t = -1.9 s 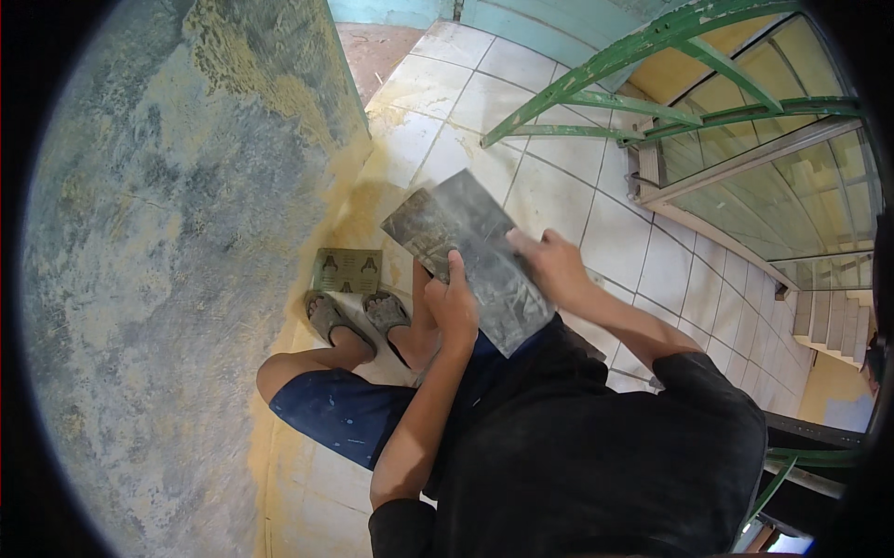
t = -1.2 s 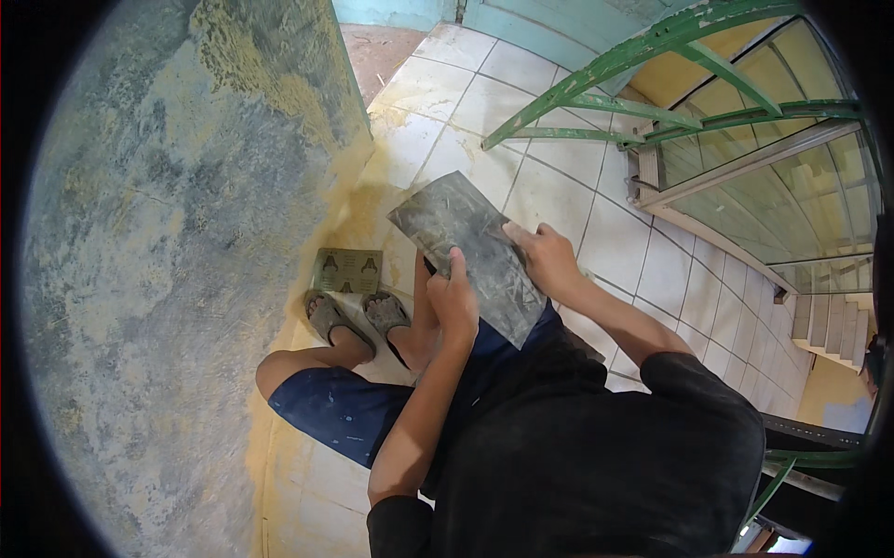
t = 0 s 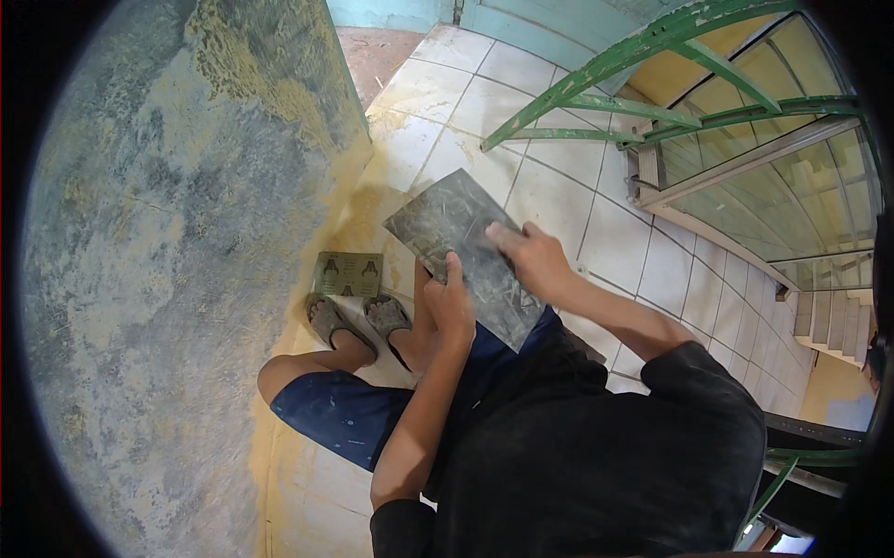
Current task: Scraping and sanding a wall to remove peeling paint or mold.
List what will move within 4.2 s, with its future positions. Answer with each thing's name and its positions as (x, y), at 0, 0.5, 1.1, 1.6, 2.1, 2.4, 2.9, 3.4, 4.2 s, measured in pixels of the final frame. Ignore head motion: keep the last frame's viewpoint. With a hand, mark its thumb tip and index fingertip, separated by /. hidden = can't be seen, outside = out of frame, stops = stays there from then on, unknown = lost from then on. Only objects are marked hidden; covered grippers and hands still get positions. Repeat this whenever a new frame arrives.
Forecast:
dark gray sandpaper sheet: (465, 255) (437, 244) (315, 270) (291, 272) (305, 252) (290, 254) (298, 286) (276, 335) (510, 221)
putty knife with pale handle: (486, 240) (534, 226) (461, 266) (453, 278) (452, 276) (440, 283) (454, 318) (470, 232) (575, 236)
left hand: (454, 250)/(452, 250) (427, 242)/(427, 247) (369, 261)/(370, 249) (346, 275)/(377, 314) (353, 278)/(372, 307) (343, 275)/(368, 303) (273, 285)/(309, 267) (266, 282)/(316, 247) (257, 280)/(250, 275)
right hand: (515, 246)/(498, 225) (518, 212)/(510, 223) (445, 254)/(446, 273) (425, 261)/(442, 283) (411, 271)/(440, 289) (398, 288)/(431, 302) (425, 334)/(456, 337) (430, 225)/(434, 229) (551, 229)/(563, 232)

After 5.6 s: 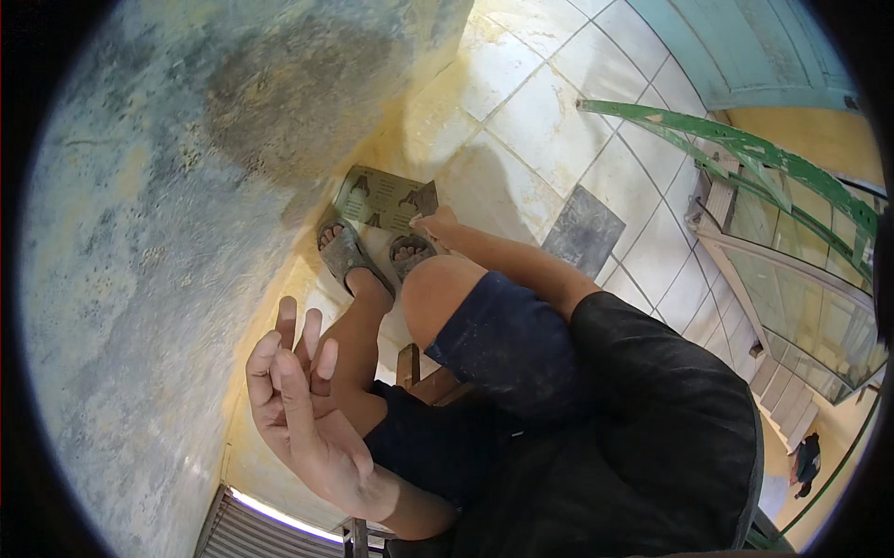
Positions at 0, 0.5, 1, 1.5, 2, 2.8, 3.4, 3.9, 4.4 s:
putty knife with pale handle: (426, 206) (515, 111) (632, 247) (509, 122) (520, 75) (523, 68) (551, 73) (626, 265) (312, 456)
green printed sandpaper sheet: (384, 199) (683, 257) (512, 490) outside (370, 456) (440, 163) outside hidden hidden
left hand: (282, 360)/(277, 323) (381, 277)/(352, 249) (422, 309)/(318, 242) (393, 284)/(373, 254) (295, 271)/(296, 239) (385, 135)/(377, 140) (515, 49)/(507, 71) (613, 363)/(558, 322) (285, 521)/(277, 464)
right hand: (412, 221)/(419, 224) (508, 151)/(508, 139) (590, 352)/(568, 300) (458, 157)/(437, 136) (493, 47)/(473, 45) (520, 36)/(491, 40) (562, 60)/(544, 77) (629, 252)/(610, 275) (433, 496)/(423, 498)

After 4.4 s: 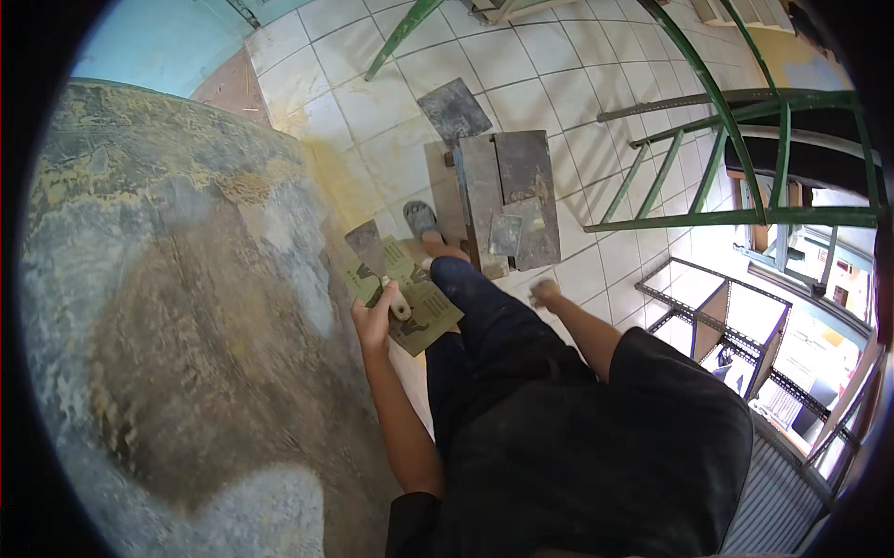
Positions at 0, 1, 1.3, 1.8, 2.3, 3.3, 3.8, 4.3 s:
putty knife with pale handle: (379, 269) (452, 342) (490, 347) (496, 342) (484, 340) (492, 328) (495, 328) (487, 337)
green printed sandpaper sheet: (408, 296) (479, 350) (515, 352) (519, 347) (509, 346) (515, 333) (518, 334) (510, 342)
small worn gray sandpaper pieces: (506, 234) (501, 234) (510, 225) (505, 222) (509, 222) (490, 166) stops
low wooden stool: (506, 199) (506, 199) (506, 199) (506, 199) (506, 199) (506, 199) (506, 191) (480, 209)
left hand: (389, 288)/(383, 286) (466, 351)/(460, 347) (500, 353)/(497, 348) (508, 349)/(497, 345) (497, 347)/(493, 342) (504, 334)/(498, 328) (504, 344)/(495, 339) (501, 348)/(493, 342)
right hand: (523, 289)/(523, 296) (502, 247)/(504, 237) (494, 240)/(494, 219) (508, 218)/(524, 199) (510, 221)/(531, 204) (537, 182)/(549, 188) (527, 160)/(541, 166) (495, 178)/(519, 167)

